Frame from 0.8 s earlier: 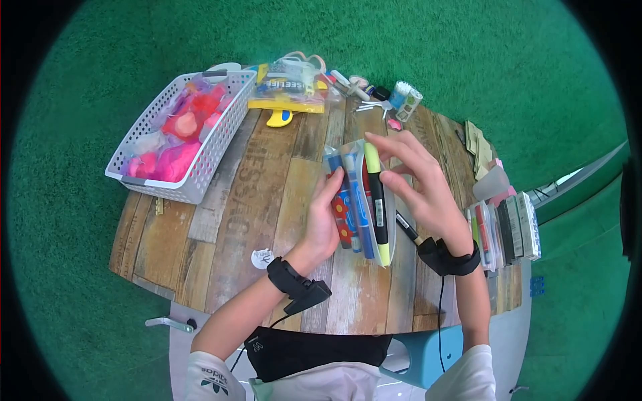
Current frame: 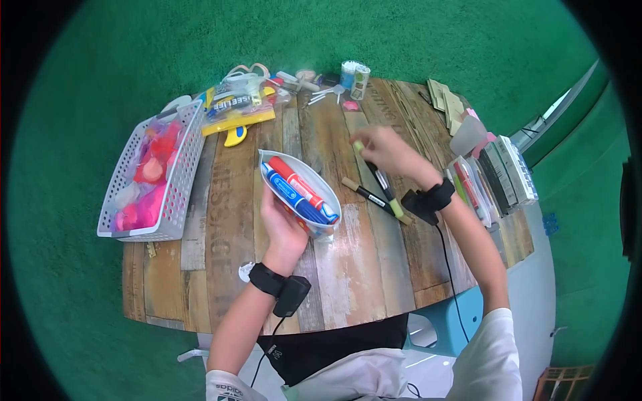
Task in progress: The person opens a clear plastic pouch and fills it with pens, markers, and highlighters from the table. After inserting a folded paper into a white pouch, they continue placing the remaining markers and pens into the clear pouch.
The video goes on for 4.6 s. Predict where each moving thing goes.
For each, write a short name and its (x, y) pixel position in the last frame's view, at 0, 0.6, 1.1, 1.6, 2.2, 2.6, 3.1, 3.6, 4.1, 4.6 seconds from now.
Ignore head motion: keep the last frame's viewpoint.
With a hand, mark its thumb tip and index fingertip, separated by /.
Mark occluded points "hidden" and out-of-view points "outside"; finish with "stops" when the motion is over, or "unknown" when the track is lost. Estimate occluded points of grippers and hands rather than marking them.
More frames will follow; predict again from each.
clear plastic pouch with red flowers: (300, 193) (311, 193) (313, 191) (309, 193) (308, 194) (311, 194) (314, 193) (315, 194) (307, 189) (289, 189)
black highlighter with yellow caps: (380, 179) (400, 147) (415, 120) stops
thick blue marker: (295, 196) hidden hidden (340, 196) (344, 190) (334, 181) (331, 179) (331, 196) (321, 191) (294, 180)
left hand: (266, 177)/(287, 168) (292, 174)/(301, 169) (310, 182)/(312, 171) (316, 184)/(316, 172) (317, 186)/(317, 173) (309, 181)/(316, 171) (296, 178)/(309, 170) (288, 175)/(305, 168) (280, 172)/(298, 163) (257, 172)/(279, 161)
right hand: (365, 149)/(355, 136) (334, 177)/(334, 169) (342, 196)/(339, 177) (346, 206)/(340, 180) (341, 202)/(337, 181) (341, 192)/(346, 182) (333, 192)/(343, 186) (340, 194)/(338, 184) (339, 191)/(337, 181) (336, 199)/(339, 191)

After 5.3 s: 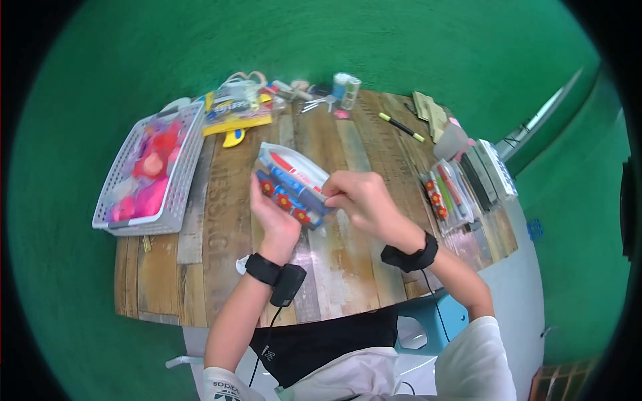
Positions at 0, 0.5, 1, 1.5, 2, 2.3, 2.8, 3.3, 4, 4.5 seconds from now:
clear plastic pouch with red flowers: (294, 185) (325, 202) (305, 222) (303, 231) (299, 237) (300, 248) (308, 243) (314, 245) (304, 240) (320, 236)
black marker with gold caps: hidden hidden (371, 220) (371, 220) (371, 220) (367, 200) (349, 228) (338, 248) (386, 221) (377, 253)
thick blue marker: (294, 184) (326, 190) (309, 209) (307, 227) (295, 242) (294, 253) (302, 247) (314, 248) (296, 241) (313, 243)
left hand: (252, 174)/(273, 163) (280, 186)/(305, 176) (260, 214)/(284, 194) (258, 225)/(279, 207) (241, 225)/(267, 203) (260, 226)/(282, 215) (258, 231)/(281, 213) (269, 238)/(292, 217) (261, 232)/(281, 215) (287, 220)/(304, 203)
right hand: (333, 201)/(333, 193) (355, 227)/(358, 209) (333, 225)/(339, 217) (325, 236)/(327, 225) (362, 229)/(368, 223) (374, 208)/(376, 192) (370, 240)/(369, 232) (352, 257)/(353, 243) (382, 227)/(378, 215) (365, 240)/(365, 236)

